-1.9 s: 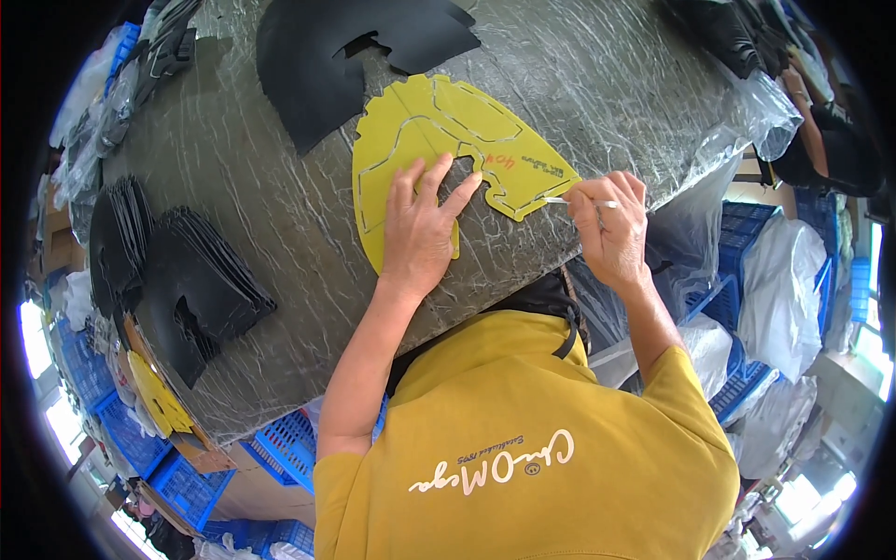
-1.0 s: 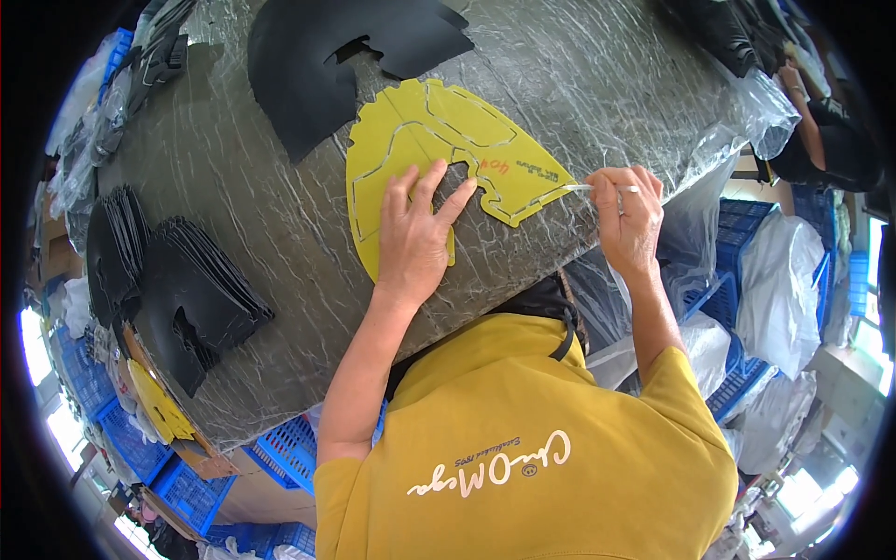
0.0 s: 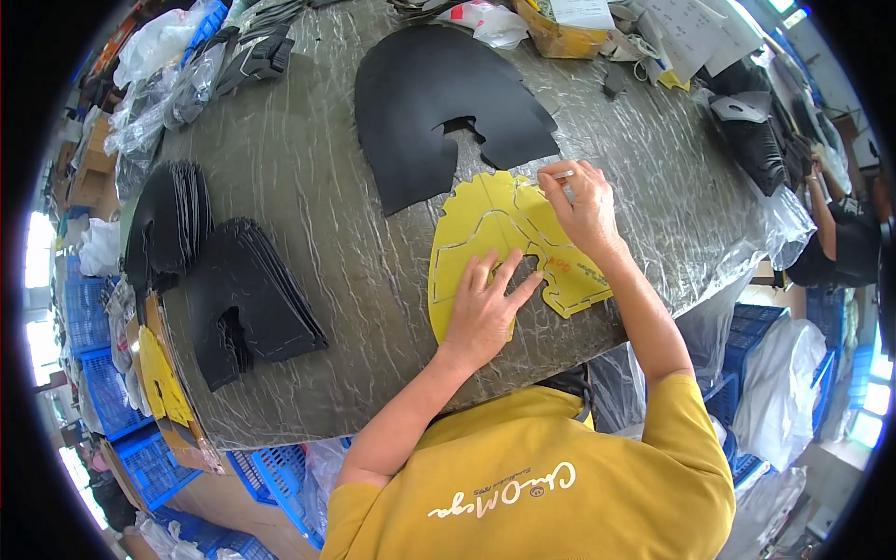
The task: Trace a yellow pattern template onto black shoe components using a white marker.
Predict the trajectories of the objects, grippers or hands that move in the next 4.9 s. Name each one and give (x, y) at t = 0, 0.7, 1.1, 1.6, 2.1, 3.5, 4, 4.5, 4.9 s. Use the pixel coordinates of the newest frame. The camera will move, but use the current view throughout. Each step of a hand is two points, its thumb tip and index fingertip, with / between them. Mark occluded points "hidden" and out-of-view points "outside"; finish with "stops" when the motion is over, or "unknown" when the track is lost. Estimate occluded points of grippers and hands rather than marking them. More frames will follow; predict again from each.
white marker: (556, 176) (548, 195) (550, 207) (556, 217) (581, 240) (570, 193) (574, 198) (589, 214) (636, 205)
right hand: (541, 177)/(542, 176) (536, 192)/(538, 191) (546, 204)/(546, 204) (556, 215)/(557, 217) (578, 235)/(577, 237) (569, 192)/(564, 186) (572, 193)/(567, 192) (589, 212)/(584, 211) (626, 208)/(615, 209)

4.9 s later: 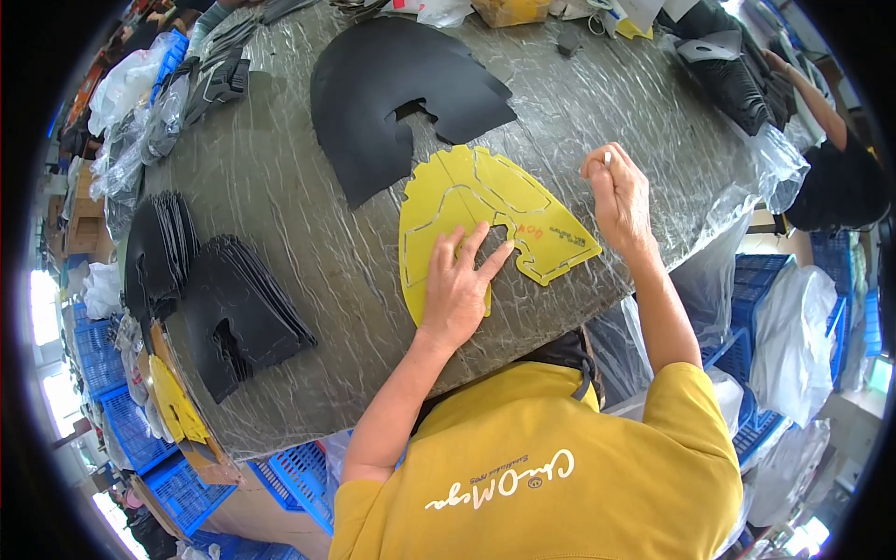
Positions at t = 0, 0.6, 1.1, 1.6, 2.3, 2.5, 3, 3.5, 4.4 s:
yellow pattern template: (475, 197) (469, 192) (563, 43) (539, 84) (524, 113) (530, 117) (526, 125) (524, 129) (537, 117)
white marker: (605, 160) (571, 186) hidden hidden hidden hidden hidden hidden hidden
black shoe upper piece: hidden hidden (473, 195) (266, 284) (201, 313) stops
left hand: (469, 272)/(508, 243) (470, 272)/(497, 242) (399, 257)/(383, 240) (228, 364)/(197, 324) (203, 335)/(191, 314) (186, 315)/(165, 282) outside outside (383, 189)/(398, 144)
right hand: (593, 164)/(583, 167) (543, 193)/(546, 183) (638, 121)/(625, 103) (630, 124)/(617, 108) (609, 129)/(594, 116) (613, 130)/(598, 119) (604, 133)/(592, 124) (601, 134)/(590, 128) (612, 131)/(593, 121)

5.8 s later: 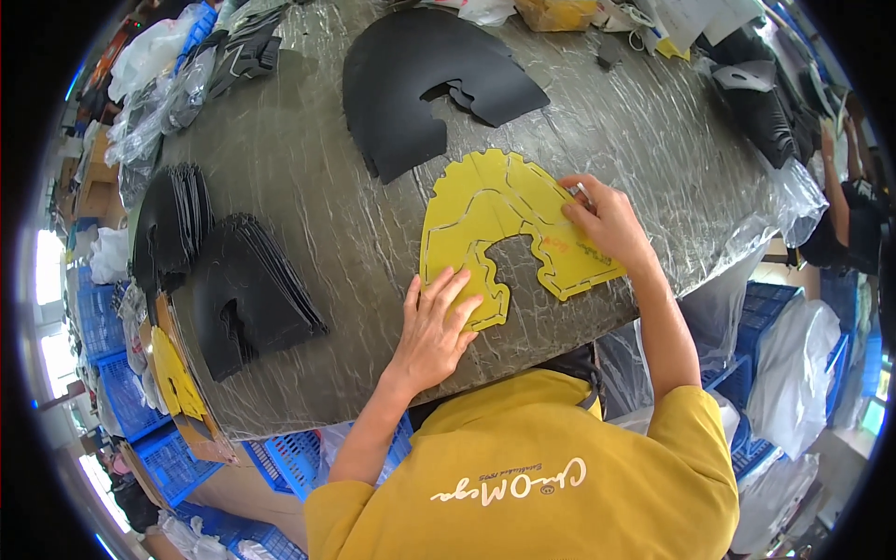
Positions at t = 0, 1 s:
right hand: (567, 207)/(563, 181) (540, 224)/(530, 177)

